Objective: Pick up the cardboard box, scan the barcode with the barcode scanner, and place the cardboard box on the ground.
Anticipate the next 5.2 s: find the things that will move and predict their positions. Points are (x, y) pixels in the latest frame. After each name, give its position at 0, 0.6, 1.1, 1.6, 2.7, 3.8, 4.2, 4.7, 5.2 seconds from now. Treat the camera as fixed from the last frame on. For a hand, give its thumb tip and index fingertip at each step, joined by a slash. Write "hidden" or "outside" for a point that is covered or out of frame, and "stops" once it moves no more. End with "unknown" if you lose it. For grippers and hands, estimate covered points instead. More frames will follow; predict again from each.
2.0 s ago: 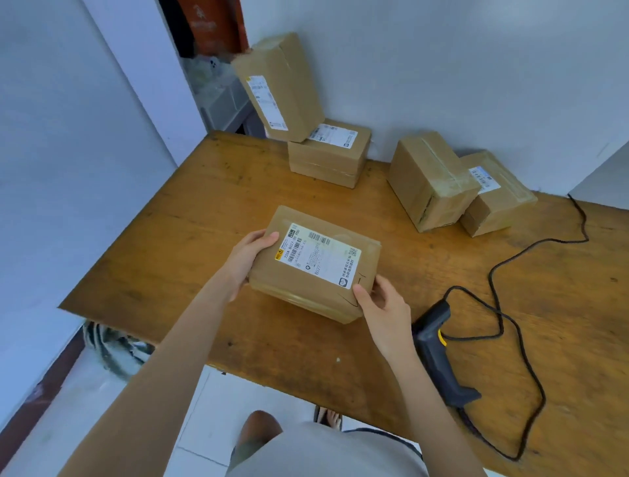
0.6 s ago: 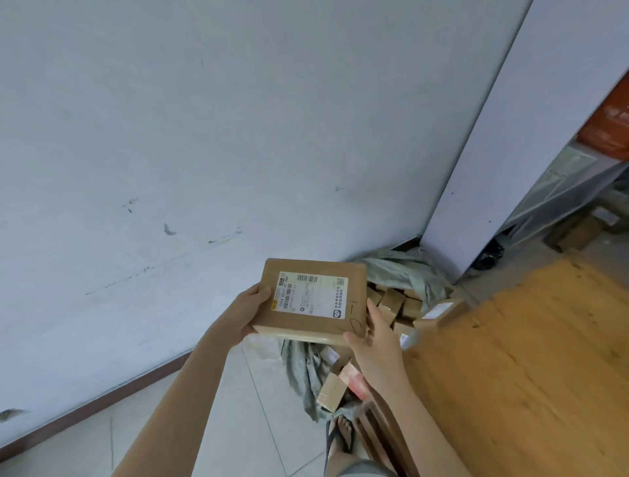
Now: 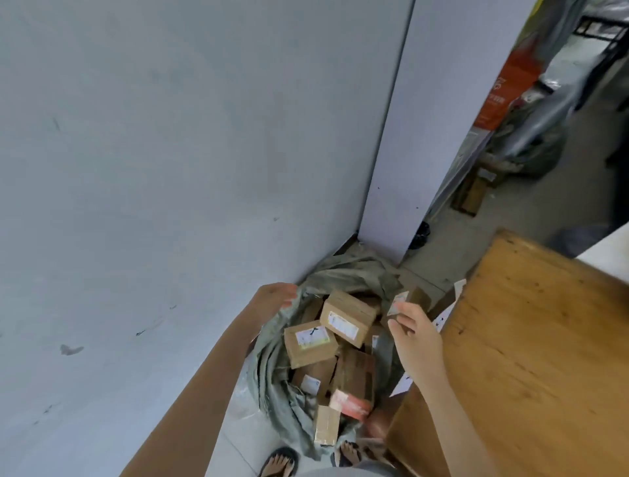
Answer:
left hand: (289, 298)/(293, 295) (371, 334)/(375, 336) (526, 434)/(523, 435) outside outside outside outside outside outside
right hand: (391, 321)/(391, 304) (400, 391)/(402, 377) outside outside outside outside outside outside outside

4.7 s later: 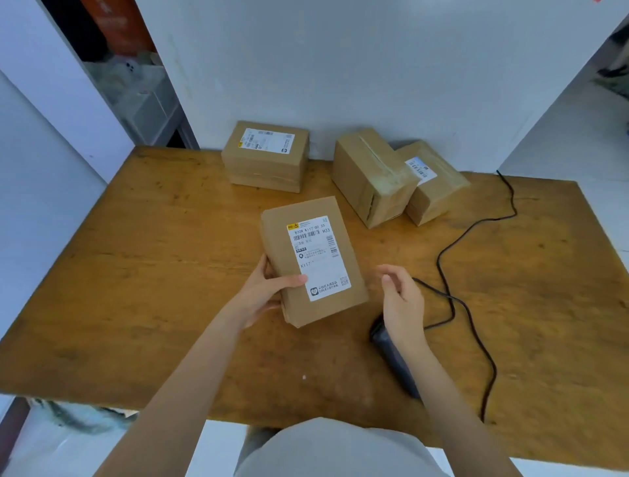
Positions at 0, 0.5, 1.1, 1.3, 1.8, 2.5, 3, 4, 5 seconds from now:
cardboard box with white and yellow label: (313, 261) (333, 273) (334, 274) (333, 274) (337, 273) (341, 275) (343, 284) (202, 461) outside
black corded barcode scanner: (391, 354) (395, 343) (407, 315) (404, 317) (403, 301) (410, 334) (407, 336) (415, 348) (415, 348)
left hand: (311, 288)/(287, 251) (335, 299)/(298, 257) (342, 303)/(302, 261) (343, 303)/(300, 261) (352, 300)/(307, 262) (344, 294)/(301, 263) (341, 304)/(305, 277) outside/(167, 465) outside
right hand: (387, 275)/(375, 268) (379, 351)/(401, 324) (393, 316)/(380, 305) (387, 313)/(380, 309) (385, 305)/(391, 287) (395, 346)/(414, 325) (398, 333)/(411, 308) (270, 449)/(261, 444) outside

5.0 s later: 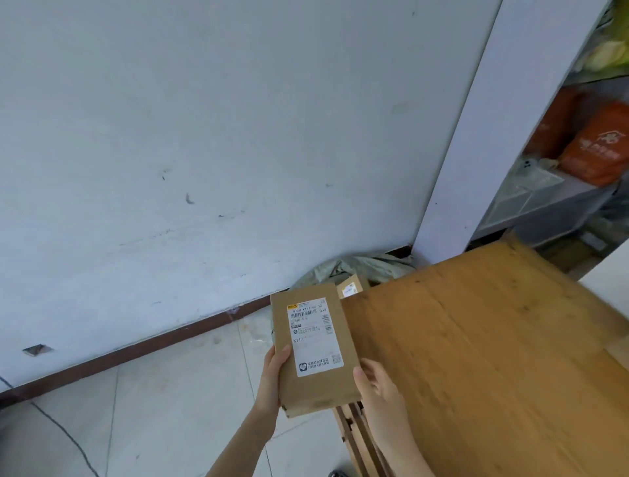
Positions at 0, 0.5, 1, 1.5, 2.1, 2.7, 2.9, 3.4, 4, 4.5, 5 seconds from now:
cardboard box with white and yellow label: (314, 347) (307, 264) (355, 232) (340, 254) hidden hidden hidden hidden hidden hidden hidden
left hand: (295, 349)/(298, 344) (291, 259)/(301, 265) (324, 232)/(340, 225) (325, 244)/(332, 250) (346, 274)/(348, 283) outside outside outside outside outside outside
right hand: (354, 366)/(352, 357) (332, 272)/(332, 271) (352, 244)/(367, 239) (338, 269)/(344, 264) (356, 300)/(362, 295) outside outside outside outside outside outside

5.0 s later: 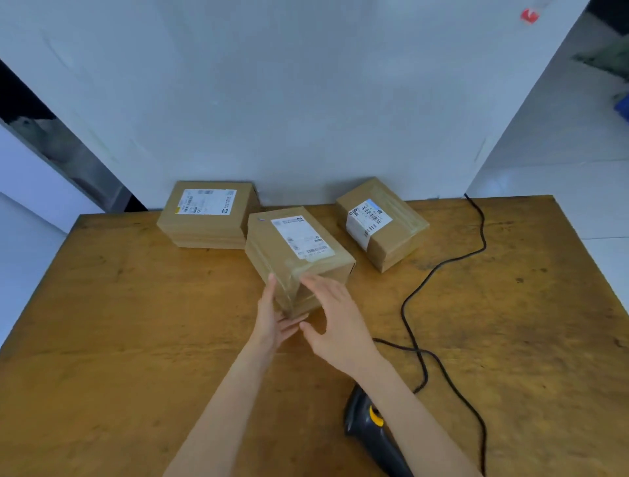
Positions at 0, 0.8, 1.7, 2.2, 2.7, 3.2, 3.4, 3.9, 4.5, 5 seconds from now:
heavily taped cardboard box: (298, 258) (278, 328) (263, 366) (263, 363) (261, 351) (267, 369) (259, 376) (252, 369) (243, 375) (242, 366)
black corded barcode scanner: (371, 433) (371, 433) (371, 433) (371, 433) (371, 433) (359, 432) (344, 434) outside outside (314, 446)
left hand: (278, 271)/(286, 282) (218, 365)/(236, 350) (152, 318)/(193, 318) (200, 350)/(213, 337) (191, 350)/(198, 333) (199, 344)/(193, 336) (188, 358)/(191, 335) (190, 349)/(189, 330) (188, 353)/(186, 333) (180, 344)/(176, 333)
right hand: (301, 321)/(301, 277) (213, 445)/(219, 421) (255, 441)/(287, 413) (270, 430)/(290, 420) (285, 436)/(289, 430) (351, 445)/(367, 411) (323, 446)/(346, 429) outside outside (292, 443)/(315, 433)

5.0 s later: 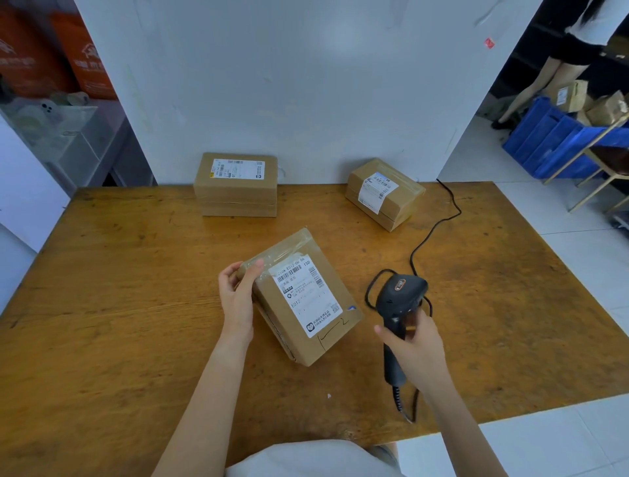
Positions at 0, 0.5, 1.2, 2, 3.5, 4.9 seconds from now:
heavily taped cardboard box: (302, 295) (300, 304) (251, 338) (130, 351) outside outside
black corded barcode scanner: (397, 320) (381, 340) stops
left hand: (262, 263)/(246, 263) (262, 276)/(251, 281) (222, 370)/(224, 374) outside outside outside/(92, 471)
right hand: (376, 325)/(392, 316) (366, 354)/(383, 332) (361, 329)/(355, 315) outside outside outside

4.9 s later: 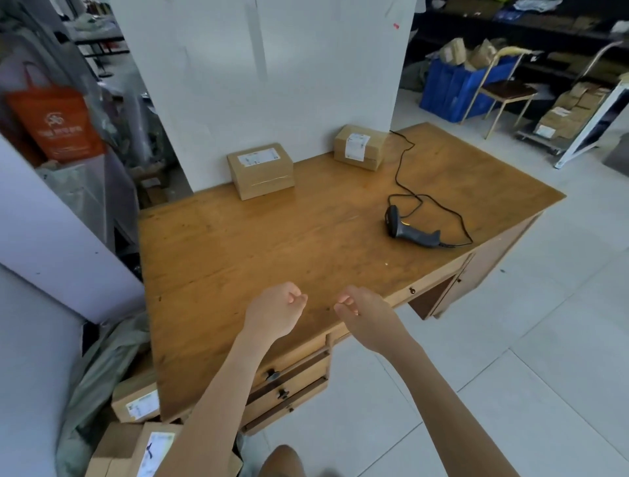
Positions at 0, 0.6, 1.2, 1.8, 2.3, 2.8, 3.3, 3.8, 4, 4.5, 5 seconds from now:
cardboard box with white and yellow label: (260, 170) (260, 170) (260, 170) (260, 170) (283, 187) (315, 207) (329, 206) (337, 218) (336, 215) (345, 211) (344, 213)
black corded barcode scanner: (409, 230) (409, 230) (409, 230) (409, 230) (409, 230) (409, 230) (409, 230) (406, 227) (406, 204) (417, 173) (425, 169)
left hand: (305, 291)/(300, 293) (325, 199)/(321, 207) (271, 175)/(261, 178) (254, 172)/(229, 169) (253, 163)/(250, 164) (298, 175)/(275, 173) (325, 175)/(305, 175) (335, 181)/(311, 190) (336, 177)/(311, 187) (348, 178)/(326, 179) (347, 183)/(326, 182)
right hand: (337, 303)/(335, 302) (360, 215)/(362, 218) (313, 171)/(311, 170) (287, 165)/(292, 150) (303, 171)/(313, 176) (341, 203)/(341, 208) (383, 204)/(379, 209) (402, 233)/(397, 219) (398, 205)/(397, 200) (413, 166)/(408, 186) (419, 159)/(420, 182)

